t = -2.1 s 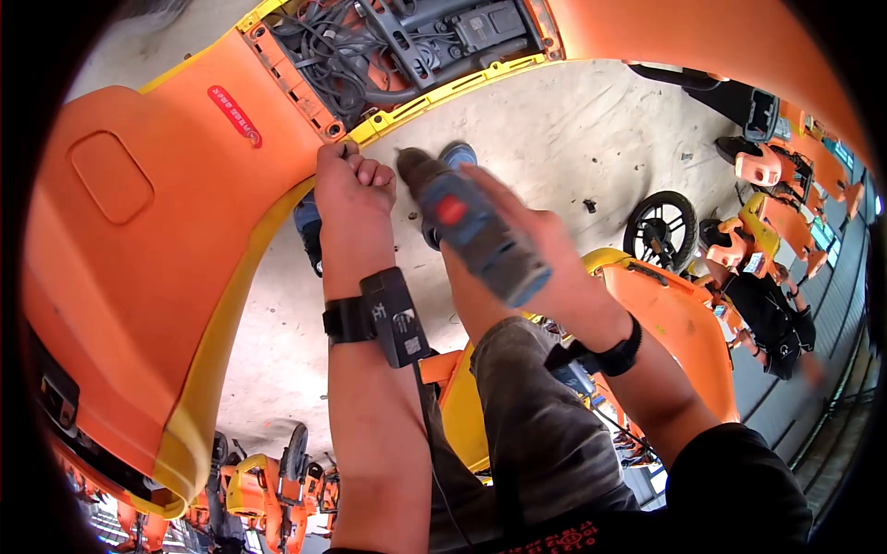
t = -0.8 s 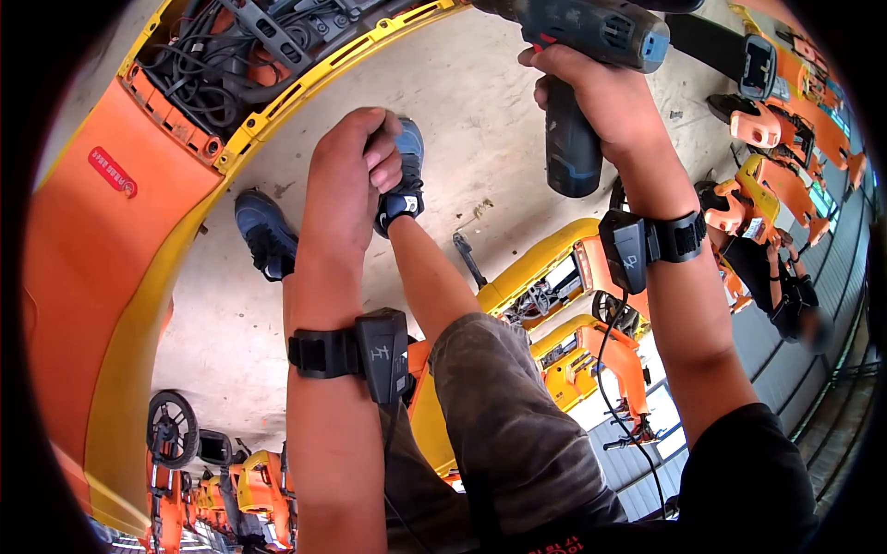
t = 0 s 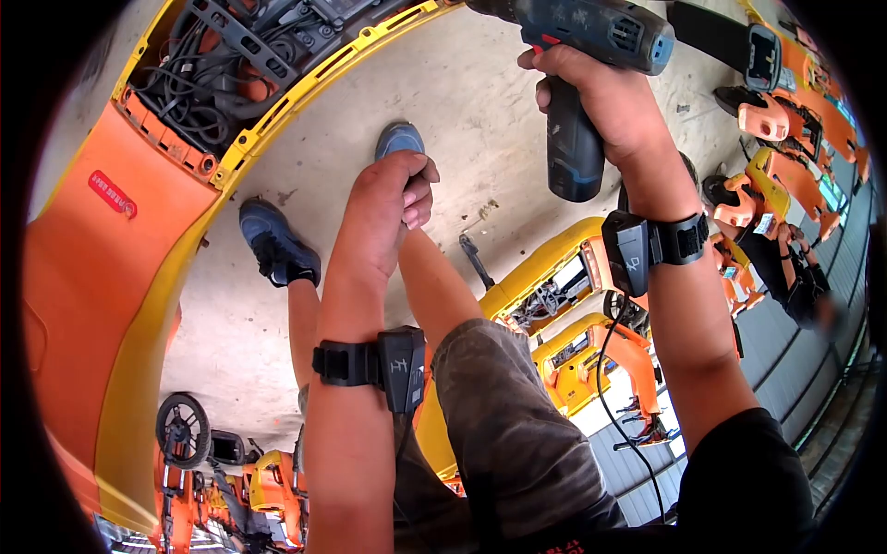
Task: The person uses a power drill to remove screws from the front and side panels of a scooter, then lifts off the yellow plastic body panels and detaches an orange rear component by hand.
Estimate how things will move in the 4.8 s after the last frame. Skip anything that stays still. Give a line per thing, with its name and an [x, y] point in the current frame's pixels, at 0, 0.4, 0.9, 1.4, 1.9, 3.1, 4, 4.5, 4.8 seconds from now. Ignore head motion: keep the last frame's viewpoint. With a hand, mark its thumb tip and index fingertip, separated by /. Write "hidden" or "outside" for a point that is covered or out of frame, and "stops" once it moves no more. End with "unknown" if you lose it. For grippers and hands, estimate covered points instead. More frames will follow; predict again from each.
blue cordless power drill: [582, 47] [583, 48] [612, 110] [556, 74] [488, 42] [721, 187] [609, 447] [685, 372] [660, 174]
left hand: [416, 154]/[426, 176] [428, 158]/[436, 179] [424, 118]/[427, 131] [475, 5]/outside [511, 26]/[488, 16] [464, 7]/outside [471, 4]/outside outside outside
right hand: [543, 52]/[538, 36] [544, 59]/[535, 44] [548, 31]/[537, 22] [555, 105]/[548, 101] [507, 39]/[490, 43] [713, 205]/[730, 184] [583, 455]/[614, 435] [661, 378]/[695, 362] [645, 197]/[680, 157]

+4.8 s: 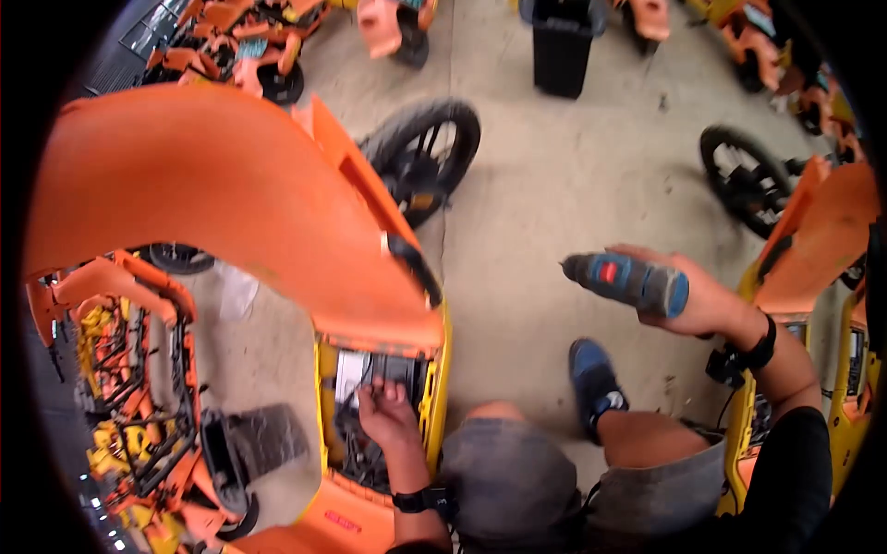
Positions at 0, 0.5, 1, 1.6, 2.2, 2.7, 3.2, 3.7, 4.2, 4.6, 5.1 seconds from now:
blue cordless power drill: [626, 281] [537, 290] [528, 282] [527, 280] [525, 279] [523, 278] [527, 278] [533, 279] [594, 276] [594, 283] [578, 269]
left hand: [353, 383]/[366, 385] [470, 301]/[478, 312] [464, 291]/[466, 305] [464, 291]/[465, 305] [457, 286]/[462, 267] [424, 281]/[434, 261] [431, 279]/[433, 262] [430, 279]/[433, 263] [490, 275]/[498, 267] [557, 277]/[559, 272] [558, 288]/[537, 305]
right hand: [647, 309]/[615, 248] [531, 316]/[525, 311] [525, 307]/[515, 306] [526, 305]/[517, 307] [526, 306]/[520, 304] [527, 302]/[520, 298] [525, 302]/[520, 297] [529, 302]/[519, 295] [595, 295]/[579, 287] [595, 293]/[580, 295] [572, 288]/[580, 288]

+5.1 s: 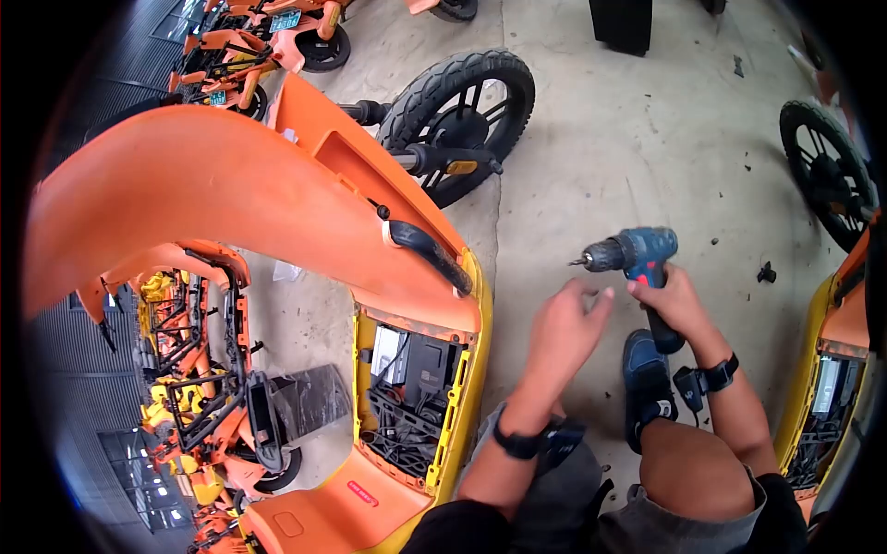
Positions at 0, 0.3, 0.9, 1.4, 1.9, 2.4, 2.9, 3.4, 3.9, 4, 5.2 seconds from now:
blue cordless power drill: [640, 258] [578, 205] [523, 188] [522, 190] [530, 167] [550, 153] [541, 154] [532, 161] [531, 159] [531, 158] [540, 181]
left hand: [611, 284]/[585, 300] [471, 317]/[450, 328] [464, 304]/[424, 299] [465, 305]/[413, 304] [468, 297]/[432, 289] [466, 298]/[450, 303] [465, 300]/[452, 305] [468, 295]/[454, 302] [471, 294]/[456, 301] [469, 296]/[456, 303] [468, 302]/[442, 291]
right hand: [630, 281]/[641, 280] [586, 245]/[607, 220] [552, 237]/[561, 208] [549, 233]/[563, 207] [541, 215]/[551, 197] [542, 213]/[542, 198] [536, 210]/[535, 194] [534, 213]/[539, 196] [535, 208]/[540, 191] [535, 210]/[539, 191] [553, 232]/[567, 211]

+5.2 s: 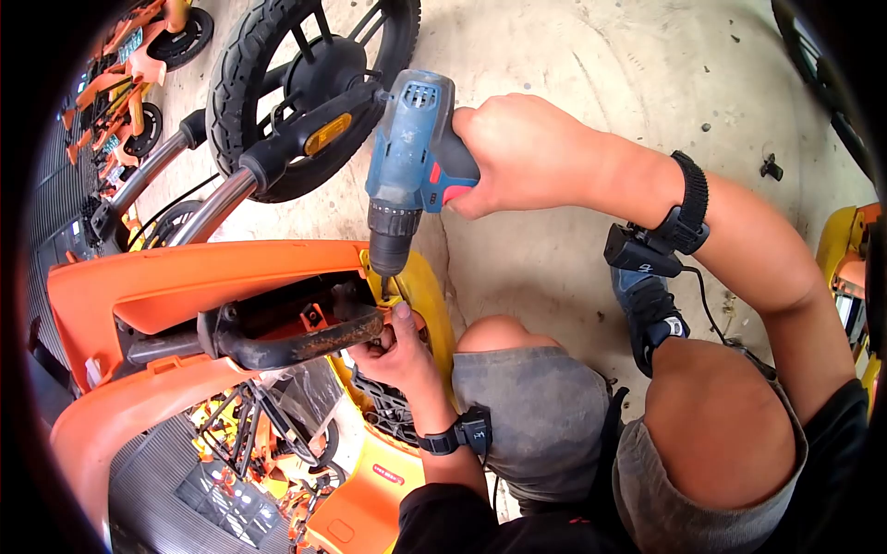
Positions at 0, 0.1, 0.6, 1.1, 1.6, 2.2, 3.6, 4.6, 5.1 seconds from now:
blue cordless power drill: [414, 157] [419, 155] [536, 122] [611, 115] [609, 133] [609, 133] [623, 146] [720, 326] [694, 268]
left hand: [399, 300]/[364, 299] [398, 299]/[359, 298] [411, 330]/[412, 341] [342, 337]/[371, 331] [344, 338]/[375, 332] [348, 333]/[365, 318] [516, 367]/[538, 358] [261, 486]/[266, 474] outside
right hand: [476, 192]/[491, 152] [480, 194]/[497, 152] [546, 160]/[568, 145] [571, 157]/[581, 149] [404, 289]/[392, 282] [398, 297]/[396, 282] [637, 177]/[659, 138] [716, 353]/[728, 335] [685, 299]/[715, 276]

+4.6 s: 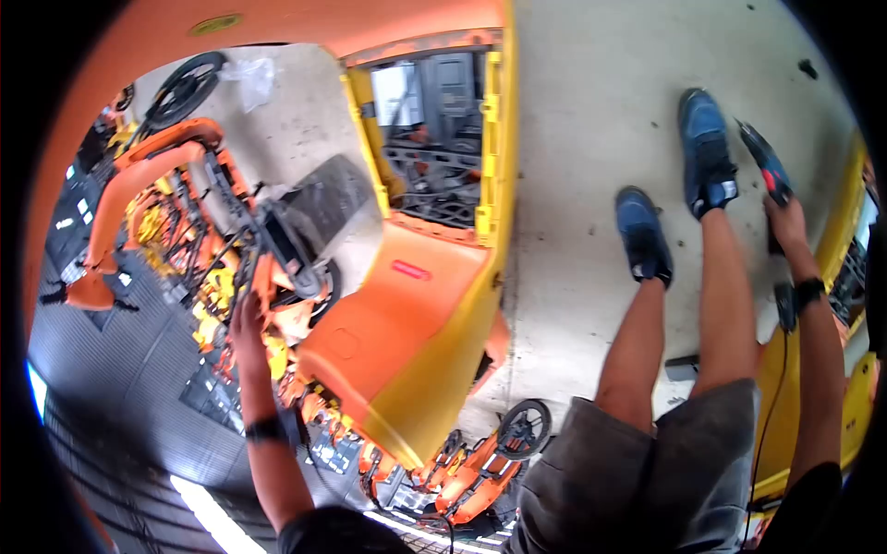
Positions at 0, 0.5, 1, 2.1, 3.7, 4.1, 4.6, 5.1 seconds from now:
blue cordless power drill: [769, 172] [743, 115] [732, 121] hidden [709, 177] [722, 139] [576, 228] [521, 253]
left hand: [248, 303]/[256, 288] [340, 420]/[353, 401] [356, 412]/[363, 408] [389, 464]/[392, 457] [380, 473]/[380, 460] [395, 478]/[381, 474] [539, 254]/[535, 240] [481, 282]/[478, 264]
right hand: [767, 194]/[775, 186] [735, 140]/[761, 130] [705, 172]/[717, 146] [355, 442]/[355, 427] [770, 102]/[781, 99] [708, 138]/[725, 133] [587, 245]/[594, 238] [539, 276]/[545, 268]

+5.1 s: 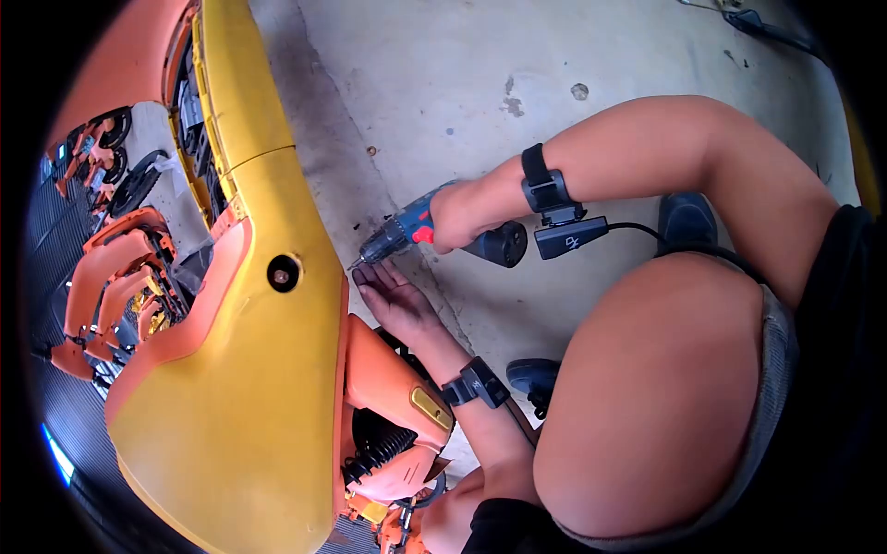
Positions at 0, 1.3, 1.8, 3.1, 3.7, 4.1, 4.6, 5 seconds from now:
blue cordless power drill: [419, 226] [415, 228] [418, 229] [427, 255] [427, 253] [429, 255] [436, 256] [435, 247]
left hand: [360, 283]/[357, 261] [355, 267]/[354, 252] [356, 266]/[353, 252] [353, 270]/[352, 253] [354, 270]/[344, 249] [379, 288]/[364, 285] [123, 481]/[146, 461] [118, 456]/[151, 439]
right hand: [448, 246]/[461, 234] [427, 254]/[463, 237] [426, 257]/[458, 236] [432, 277]/[471, 270] [436, 275]/[465, 267] [431, 278]/[462, 268] [441, 280]/[469, 269] [451, 267]/[476, 250]

